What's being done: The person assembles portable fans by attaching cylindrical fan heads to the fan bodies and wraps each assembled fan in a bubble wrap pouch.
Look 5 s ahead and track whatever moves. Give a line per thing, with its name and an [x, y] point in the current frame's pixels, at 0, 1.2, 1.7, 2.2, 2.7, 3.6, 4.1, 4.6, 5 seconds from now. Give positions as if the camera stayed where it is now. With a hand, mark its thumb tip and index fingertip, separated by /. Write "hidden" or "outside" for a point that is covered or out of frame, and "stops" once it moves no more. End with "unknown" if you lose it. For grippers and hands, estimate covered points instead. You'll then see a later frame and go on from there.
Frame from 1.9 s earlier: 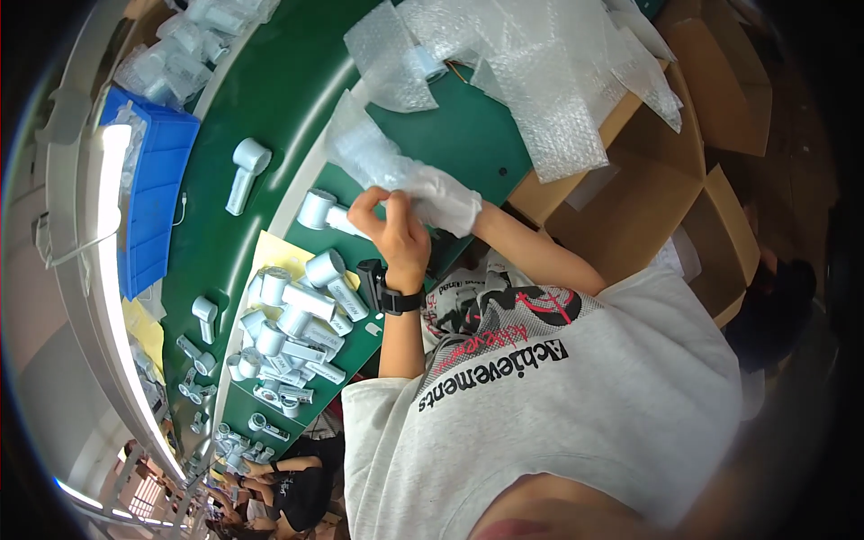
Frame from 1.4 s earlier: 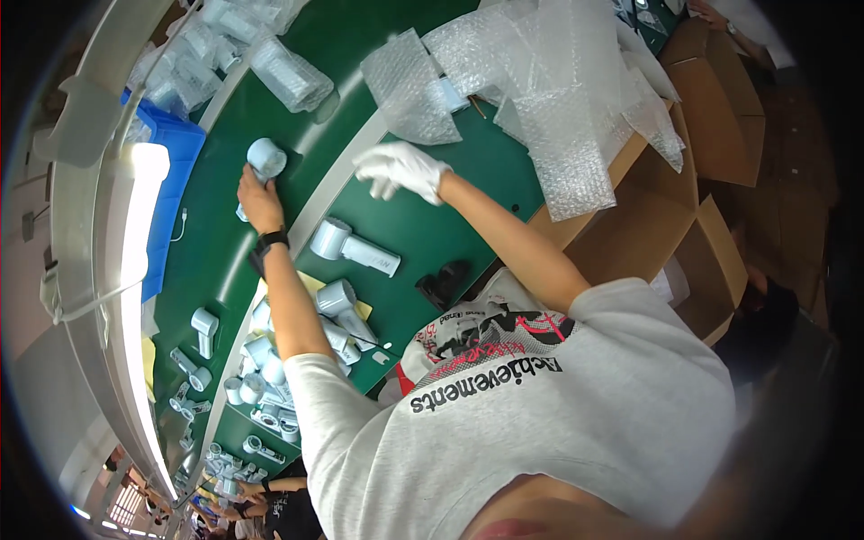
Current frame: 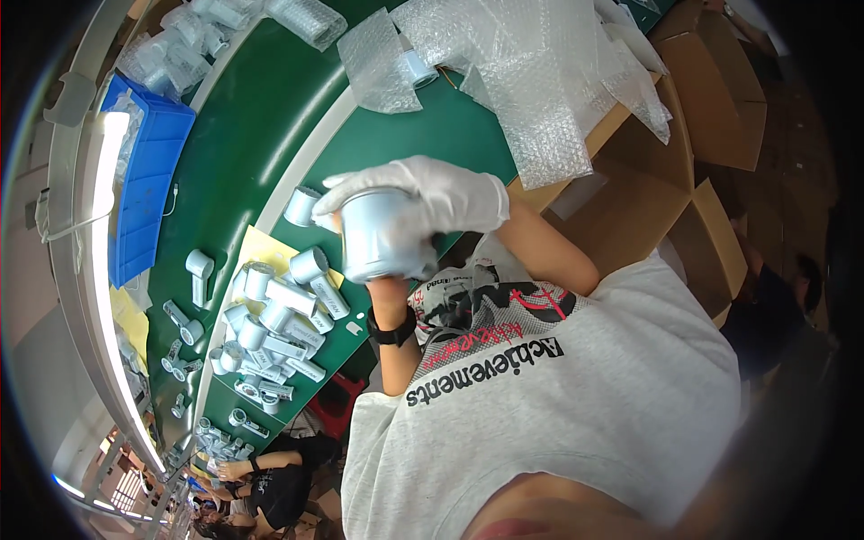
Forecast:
light blue handheld fan: [385, 236] [410, 131] [482, 177] [475, 157] [441, 193] [303, 93] [295, 48] stops
bubble wrap pouch: [375, 61] [379, 48] [352, 127] [377, 179] [363, 174] [300, 83] [296, 50] stops
light blue handheld fan: [200, 275] [200, 275] [200, 275] [200, 275] [200, 275] [200, 275] [215, 161] [336, 264] [385, 205]
left hand: [401, 242]/[345, 212] [411, 97]/[380, 69] [366, 150]/[360, 142] [386, 197]/[377, 189] [394, 203]/[392, 201] [347, 174]/[337, 164] [251, 155]/[208, 152] [335, 260]/[366, 230] [426, 221]/[361, 191]
right hand: [385, 257]/[333, 208] [432, 97]/[396, 112] [494, 203]/[465, 187] [479, 184]/[471, 174] [452, 228]/[443, 210] [311, 91]/[304, 91] [350, 148]/[344, 143] [326, 222]/[310, 214] [372, 207]/[361, 180]

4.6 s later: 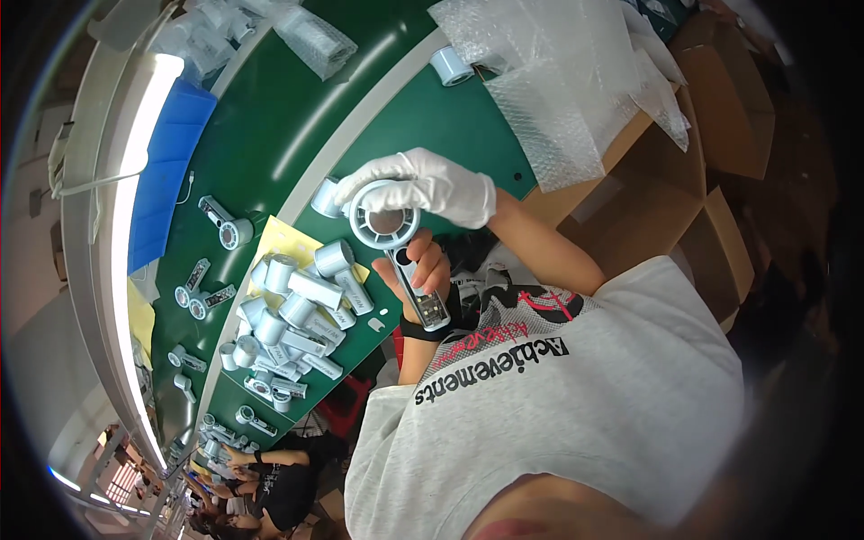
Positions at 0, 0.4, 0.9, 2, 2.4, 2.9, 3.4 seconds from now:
light blue handheld fan: [398, 250] [450, 192] [433, 250] [558, 111] [607, 151] [477, 175] [460, 145]
bubble wrap pouch: [556, 135] [556, 135] [556, 135] [531, 139] [443, 124] [414, 122] [389, 103]
left hand: [370, 250]/[405, 221] [465, 216]/[401, 181] [362, 260]/[382, 215] [533, 166]/[522, 150] [449, 152]/[442, 155] [457, 165]/[452, 163] [435, 138]/[424, 136]
right hand: [369, 209]/[349, 201] [416, 198]/[403, 170] [424, 270]/[394, 235] [510, 129]/[476, 128] [565, 198]/[553, 170] [481, 211]/[482, 179] [476, 183]/[473, 167]

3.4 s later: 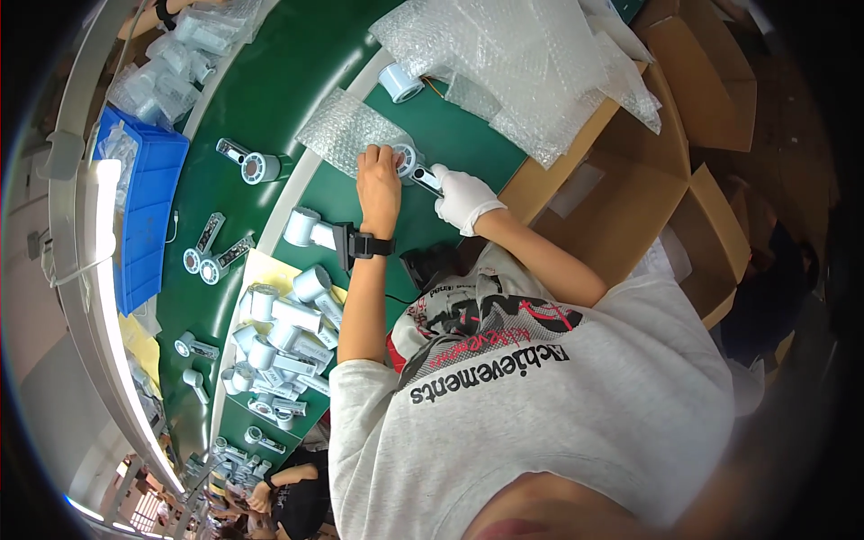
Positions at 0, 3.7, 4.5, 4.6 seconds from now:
pair of light blue handheld fans: [215, 252] [278, 147] hidden hidden
left hand: [401, 159]/[389, 158] [317, 432]/[310, 421] [229, 295]/[221, 289] [225, 271]/[215, 270]
right hand: [445, 199]/[442, 183] [292, 117]/[296, 84] [296, 138]/[285, 118] [301, 129]/[293, 110]

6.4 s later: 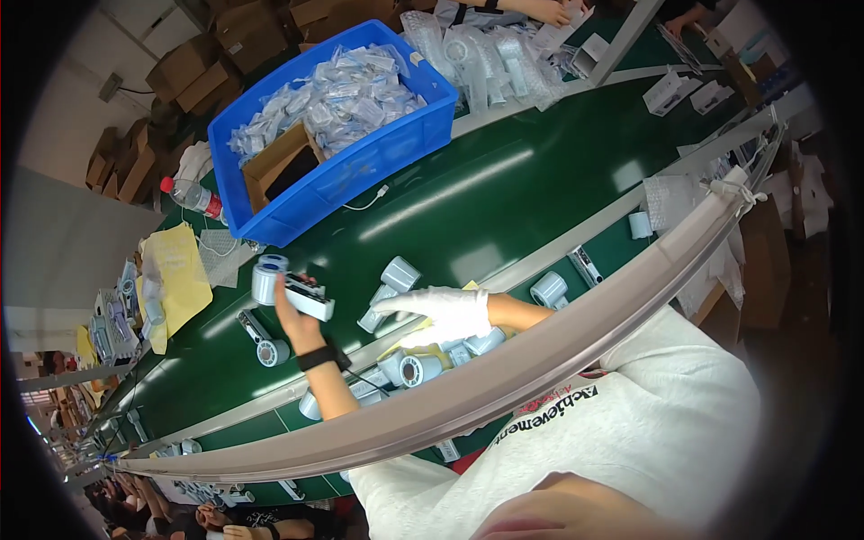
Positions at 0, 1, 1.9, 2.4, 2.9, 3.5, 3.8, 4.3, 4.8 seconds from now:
light blue handheld fan: [389, 290] [389, 290] [627, 249] [605, 264] [646, 306] [623, 341] [610, 321] [605, 355] [590, 308]
light blue handheld fan: [262, 339] [283, 329] [452, 228] [592, 325] [575, 299] stops
left hand: [283, 271]/[285, 269] [296, 317]/[265, 311] [456, 249]/[427, 209] [598, 327]/[567, 306] [659, 319]/[651, 276] [672, 331]/[653, 321] [668, 325]/[635, 304] [630, 318]/[648, 297] [638, 278]/[626, 263]
right hand: [412, 338]/[387, 300] [534, 332]/[522, 315] [627, 243]/[624, 230] [632, 288]/[633, 259] [667, 292]/[655, 271] [665, 298]/[651, 287] [671, 293]/[659, 281] [671, 327]/[654, 309] [651, 333]/[653, 294]

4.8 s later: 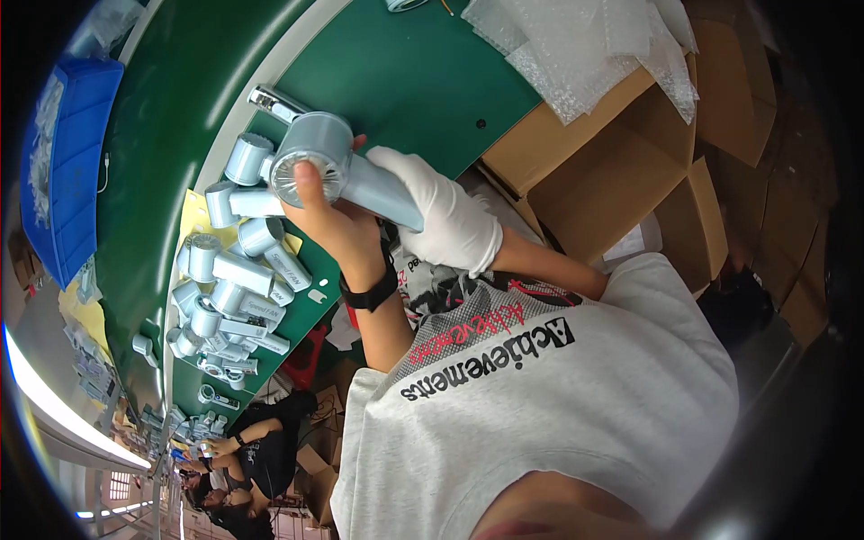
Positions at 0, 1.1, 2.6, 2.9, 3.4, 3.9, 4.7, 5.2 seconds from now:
light blue handheld fan: [277, 104] [277, 104] [277, 104] [277, 104] [277, 104] [277, 104] [384, 240] [377, 324]
light blue handheld fan: [344, 173] [644, 123] [423, 141] [411, 136] [397, 119] [259, 19] outside outside
bubble wrap pouch: hidden [458, 54] [352, 80] [342, 71] [346, 73] [245, 3] outside outside
left hand: [273, 178]/[299, 128] [469, 99]/[469, 77] [362, 127]/[364, 125] [369, 125]/[370, 122] [398, 140]/[396, 129] [363, 202]/[355, 191] [267, 230]/[242, 212] [387, 269]/[354, 210]
right hand: [389, 231]/[369, 164] [605, 154]/[582, 111] [422, 187]/[434, 139] [422, 175]/[423, 131] [428, 140]/[428, 136] outside [464, 201]/[391, 154] [326, 257]/[287, 205]

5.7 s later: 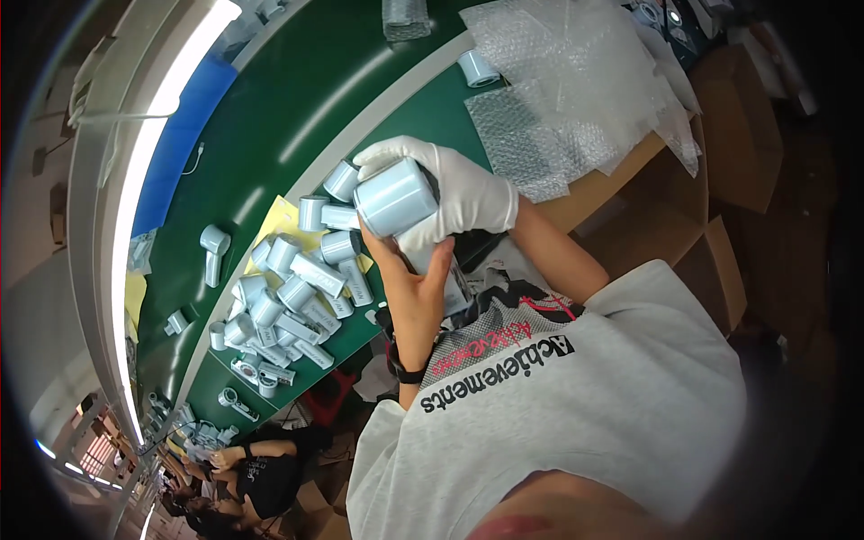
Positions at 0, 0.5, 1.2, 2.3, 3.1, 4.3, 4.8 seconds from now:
light blue handheld fan: [405, 216] [418, 237] [422, 146] [584, 164] [526, 174] [340, 9] [340, 9]
bubble wrap pouch: [516, 142] [516, 142] [516, 142] [471, 128] [428, 125] [346, 11] [346, 11]
light blue handheld fan: [213, 252] [213, 252] [213, 252] [213, 252] [213, 252] [279, 146] [368, 177]
left hand: [441, 238]/[378, 202] [372, 234]/[389, 200] [337, 154]/[391, 114] [456, 151]/[459, 141] [458, 171]/[454, 168] [383, 204]/[366, 180] [383, 180]/[354, 146]
right hand: [392, 207]/[365, 168] [410, 233]/[378, 211] [452, 218]/[442, 164] [573, 196]/[554, 182] [520, 219]/[507, 192] [302, 117]/[287, 102] [333, 149]/[323, 140]

